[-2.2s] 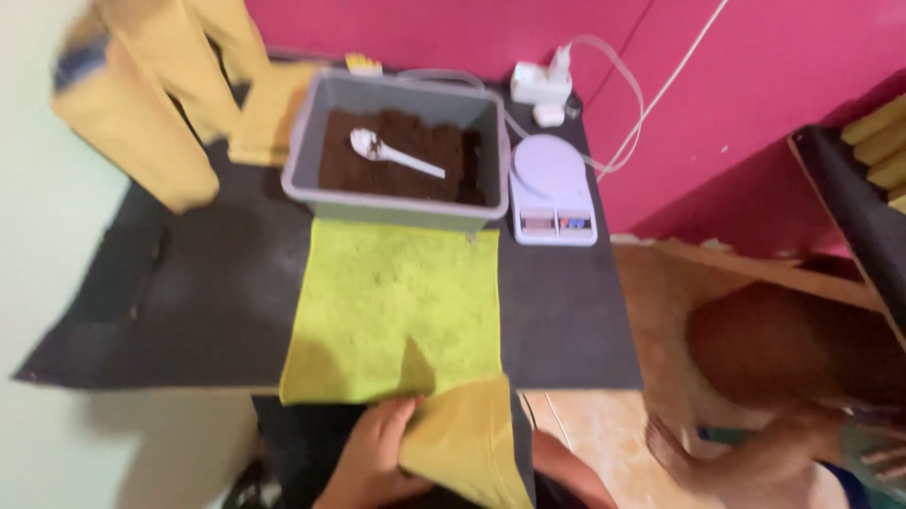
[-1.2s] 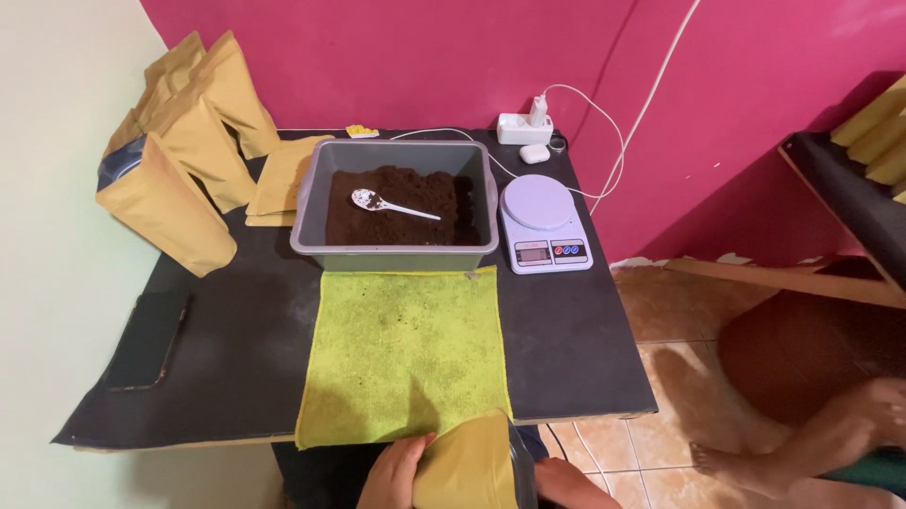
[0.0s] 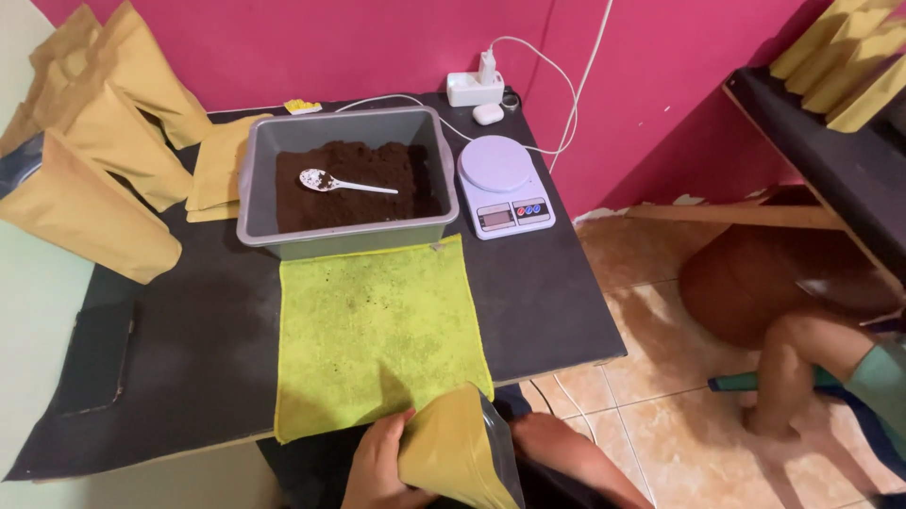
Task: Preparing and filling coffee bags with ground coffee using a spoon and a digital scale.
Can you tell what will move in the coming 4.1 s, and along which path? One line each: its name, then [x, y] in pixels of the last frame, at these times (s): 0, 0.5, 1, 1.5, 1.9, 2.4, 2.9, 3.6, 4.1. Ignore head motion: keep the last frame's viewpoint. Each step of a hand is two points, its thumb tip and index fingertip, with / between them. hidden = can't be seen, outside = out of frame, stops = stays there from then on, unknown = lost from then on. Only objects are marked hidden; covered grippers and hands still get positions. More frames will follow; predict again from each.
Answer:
yellow kraft coffee pouch: [457, 450] [462, 453] [474, 452] [398, 480] [394, 490] [414, 483] [403, 500] [385, 502] [394, 498]
left hand: [440, 485]/[408, 410] [447, 486]/[412, 411] [446, 486]/[419, 412] [406, 462]/[329, 426] [409, 451]/[324, 428] [375, 433]/[352, 421] [410, 457]/[361, 414] [397, 455]/[392, 443] [399, 438]/[375, 447]
right hand: [515, 446]/[520, 447] [514, 443]/[526, 456] [531, 438]/[537, 442] [558, 376]/[553, 386] [489, 458]/[494, 456] [491, 459]/[493, 457] [487, 457]/[491, 455] [487, 456]/[499, 455] [489, 457]/[502, 455]

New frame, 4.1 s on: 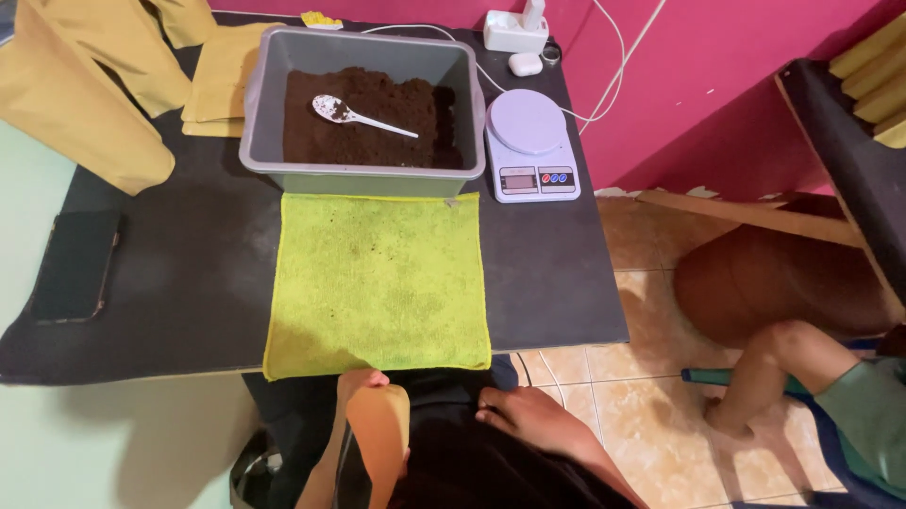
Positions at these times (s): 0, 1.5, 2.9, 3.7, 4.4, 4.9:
yellow kraft coffee pouch: [377, 441] [401, 456] [402, 453] [404, 457] [407, 457] [361, 424]
left hand: [387, 385]/[362, 390] [411, 459]/[382, 376] [411, 459]/[377, 374] [412, 459]/[377, 377] [416, 466]/[378, 378] [398, 448]/[351, 363]
right hand: [478, 416]/[489, 416] [476, 419]/[485, 417] [485, 380]/[496, 371] [486, 394]/[492, 375] [490, 397]/[492, 371] [486, 398]/[482, 377]

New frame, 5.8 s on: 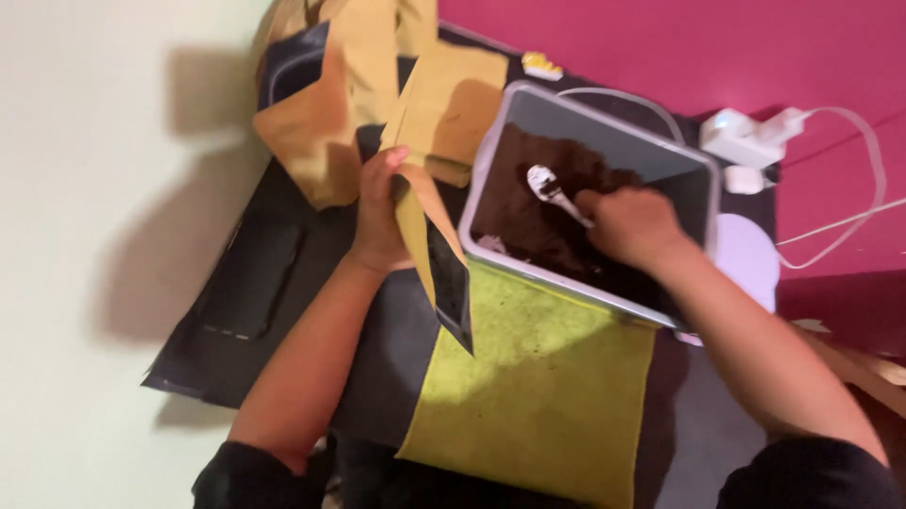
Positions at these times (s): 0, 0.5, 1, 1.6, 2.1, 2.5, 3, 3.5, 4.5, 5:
yellow kraft coffee pouch: [433, 254] [424, 243] [403, 242] [448, 214] [440, 204] [443, 203] [442, 203] [440, 194] [445, 188] [464, 183]
white plastic spoon: [561, 198] [562, 125] [575, 126] [569, 142] [547, 145] [544, 145] [541, 150] [541, 148] [548, 141] [607, 152]
left hand: [439, 218]/[398, 154] [450, 226]/[382, 154] [439, 234]/[390, 155] [452, 250]/[407, 149] [448, 241]/[408, 146] [448, 245]/[407, 146] [452, 259]/[406, 145] [449, 251]/[401, 144] [455, 250]/[405, 144] [443, 237]/[411, 159]
right hand: [592, 231]/[592, 219] [607, 105]/[582, 113] [631, 137]/[611, 125] [600, 120]/[601, 130] [578, 124]/[583, 135] [580, 138]/[574, 142] [565, 141]/[564, 146] [559, 137]/[557, 143] [564, 139]/[567, 137] [627, 143]/[623, 145]

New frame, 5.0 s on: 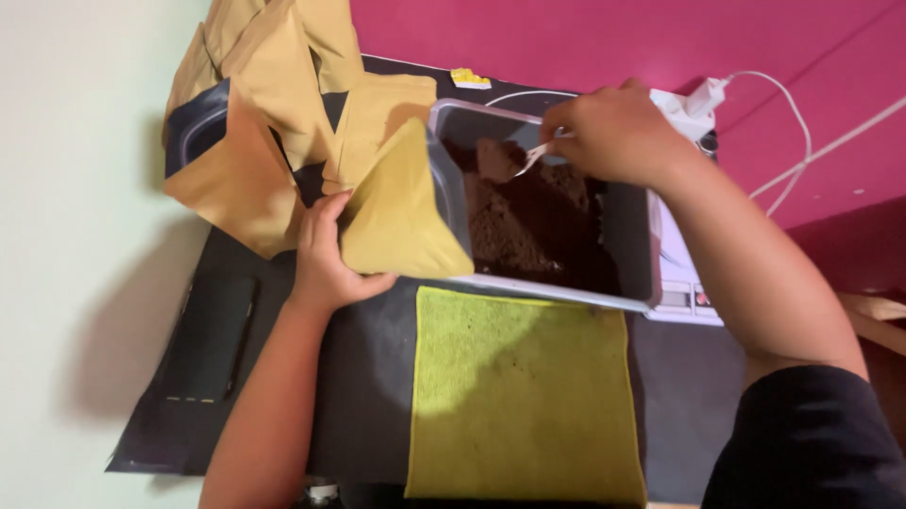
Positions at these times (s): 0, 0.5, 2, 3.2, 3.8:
yellow kraft coffee pouch: [403, 209] [422, 206] [449, 228] [509, 177] [572, 162]
white plastic spoon: [534, 156] [594, 168] [644, 197] [693, 160] [632, 129]
left hand: [395, 265]/[346, 197] [404, 294]/[355, 195] [461, 312]/[415, 169] [513, 251]/[501, 137] [594, 241]/[547, 111]
right hand: [551, 144]/[549, 145] [624, 165]/[614, 157] [665, 196]/[657, 201] [729, 156]/[708, 147] [700, 153]/[712, 159]

